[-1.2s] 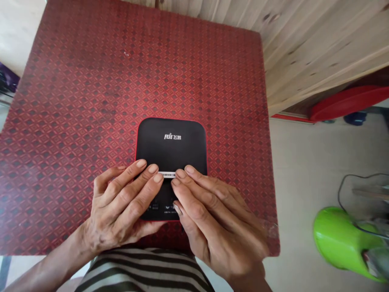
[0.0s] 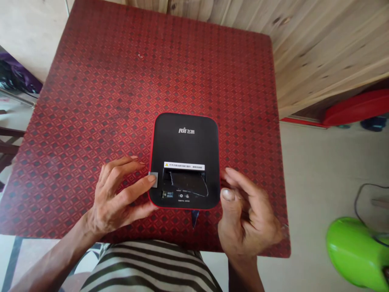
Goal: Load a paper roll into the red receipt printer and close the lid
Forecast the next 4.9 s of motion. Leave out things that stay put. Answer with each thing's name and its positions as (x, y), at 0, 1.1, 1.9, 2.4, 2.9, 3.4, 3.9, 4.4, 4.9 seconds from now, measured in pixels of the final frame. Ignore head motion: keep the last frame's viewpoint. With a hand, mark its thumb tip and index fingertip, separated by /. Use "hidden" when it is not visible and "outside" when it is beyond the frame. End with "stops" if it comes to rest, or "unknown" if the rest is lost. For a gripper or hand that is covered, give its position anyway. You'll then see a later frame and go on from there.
red and black receipt printer: (185, 162) (178, 157) (184, 155) stops
black paper roll with white core: hidden (174, 150) (174, 146) (175, 154) (293, 165) (233, 168) (224, 170) stops
left hand: (155, 197)/(152, 179) (149, 195)/(151, 178) (150, 194)/(153, 176) (150, 197)/(151, 175) (151, 197)/(151, 172) (153, 195)/(151, 170) (151, 195)/(150, 170) (153, 197)/(154, 170) (151, 197)/(153, 171)
right hand: (220, 188)/(230, 170) (178, 145)/(167, 144) (177, 147)/(173, 150) (171, 157)/(169, 154) (269, 167)/(286, 156) (226, 171)/(232, 163) (219, 174)/(225, 159) (225, 179)/(224, 161) (211, 165)/(201, 157)

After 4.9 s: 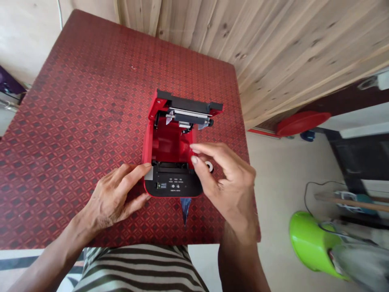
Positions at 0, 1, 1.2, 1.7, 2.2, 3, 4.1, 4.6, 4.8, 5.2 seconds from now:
black paper roll with white core: (208, 167) (208, 167) (208, 167) (208, 167) (208, 167) (317, 191) (162, 150) (162, 148) (167, 147) (167, 147)
left hand: (146, 191)/(149, 165) (147, 194)/(147, 167) (144, 194)/(146, 169) (152, 192)/(148, 161) (146, 185)/(150, 157) (149, 188)/(148, 157) (152, 190)/(145, 154) (151, 191)/(147, 156) (151, 212)/(139, 155) (166, 137)/(144, 56)
right hand: (197, 158)/(190, 151) (158, 157)/(149, 144) (156, 160)/(147, 143) (171, 157)/(161, 136) (229, 161)/(222, 146) (280, 191)/(268, 191) (176, 154)/(162, 152) (170, 150)/(161, 150) (170, 179)/(166, 160) (182, 180)/(173, 173)

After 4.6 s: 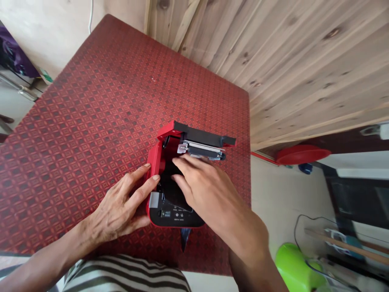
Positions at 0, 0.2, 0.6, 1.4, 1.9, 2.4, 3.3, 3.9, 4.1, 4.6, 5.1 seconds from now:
black paper roll with white core: (171, 169) (177, 169) (177, 169) (177, 169) (177, 169) (177, 169) (177, 169) (177, 169) (176, 162) (171, 164) (232, 166)
left hand: (154, 210)/(157, 176) (153, 238)/(151, 176) (190, 177)/(183, 92) (169, 230)/(180, 185) (164, 219)/(178, 186) (155, 208)/(155, 168) (151, 208)/(158, 190) (151, 206)/(157, 190) (147, 207)/(154, 190) (145, 207)/(154, 190) (146, 204)/(154, 189)
right hand: (180, 172)/(170, 170) (178, 208)/(176, 185) (189, 209)/(182, 201) (196, 223)/(184, 207) (189, 232)/(217, 208) (184, 210)/(208, 198) (258, 240)/(248, 199) (214, 194)/(207, 185) (182, 163)/(171, 160) (174, 166)/(169, 165) (226, 170)/(232, 161)

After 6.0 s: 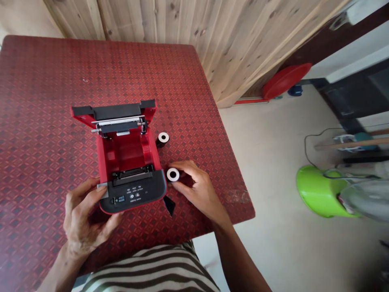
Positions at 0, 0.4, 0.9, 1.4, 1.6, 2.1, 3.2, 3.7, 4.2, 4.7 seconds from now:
red and black receipt printer: (128, 160) (132, 160) (135, 161) (134, 160) (134, 160) (126, 162) (132, 164) stops
black paper roll with white core: (173, 175) (148, 175) (119, 157) (127, 158) (123, 158) (123, 161) hidden hidden hidden hidden
left hand: (118, 200)/(102, 186) (118, 205)/(104, 189) (116, 207)/(107, 188) (117, 206)/(107, 189) (117, 206)/(106, 188) (64, 185)/(13, 115) (136, 222)/(127, 167) (111, 222)/(75, 178) (116, 210)/(103, 190) (120, 206)/(104, 188)
right hand: (173, 181)/(169, 171) (157, 185)/(142, 169) (131, 159)/(122, 160) (131, 156)/(127, 161) (128, 157)/(122, 162) (135, 182)/(126, 186) (150, 196)/(153, 180) (179, 160)/(174, 161) (171, 157)/(168, 157) (174, 156)/(170, 157)

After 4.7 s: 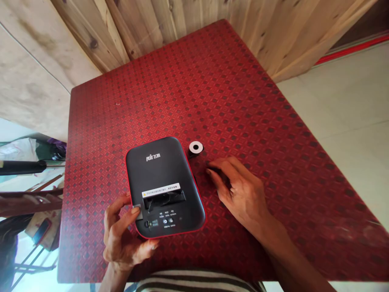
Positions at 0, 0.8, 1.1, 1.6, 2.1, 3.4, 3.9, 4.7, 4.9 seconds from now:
red and black receipt printer: (164, 187) (158, 181) (160, 182) (160, 179) (160, 177) (167, 181) (169, 179) (153, 187) (152, 189)
black paper roll with white core: (196, 149) (196, 149) (196, 149) (196, 149) (196, 149) (148, 186) (159, 173) (156, 181) (156, 181)
black paper roll with white core: hidden (154, 175) (153, 176) (169, 199) (211, 215) hidden hidden hidden hidden
right hand: (213, 169)/(207, 171) (155, 173)/(154, 176) (154, 172)/(155, 180) (173, 208)/(160, 195) (209, 219)/(204, 212) (161, 187)/(148, 182) (167, 169)/(165, 174) (164, 206)/(154, 209) (174, 213)/(157, 214)

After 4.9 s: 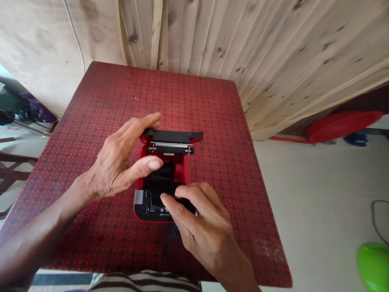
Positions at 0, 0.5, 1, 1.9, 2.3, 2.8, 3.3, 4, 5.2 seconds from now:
black paper roll with white core: (163, 174) (163, 174) (163, 174) (163, 174) (163, 174) (163, 174) (160, 172) (209, 160) (194, 157)
left hand: (157, 163)/(159, 112) (158, 236)/(163, 182) (163, 233)/(161, 183) (141, 216)/(138, 198) (142, 217)/(139, 197) (146, 215)/(140, 194) (143, 215)/(139, 194) stops
right hand: (177, 201)/(162, 198) (179, 208)/(164, 201) (185, 209)/(183, 196) (200, 174)/(196, 171) (201, 174)/(197, 171) (200, 174)/(196, 172) (165, 173)/(159, 174) (199, 167)/(203, 157) (188, 218)/(185, 211)

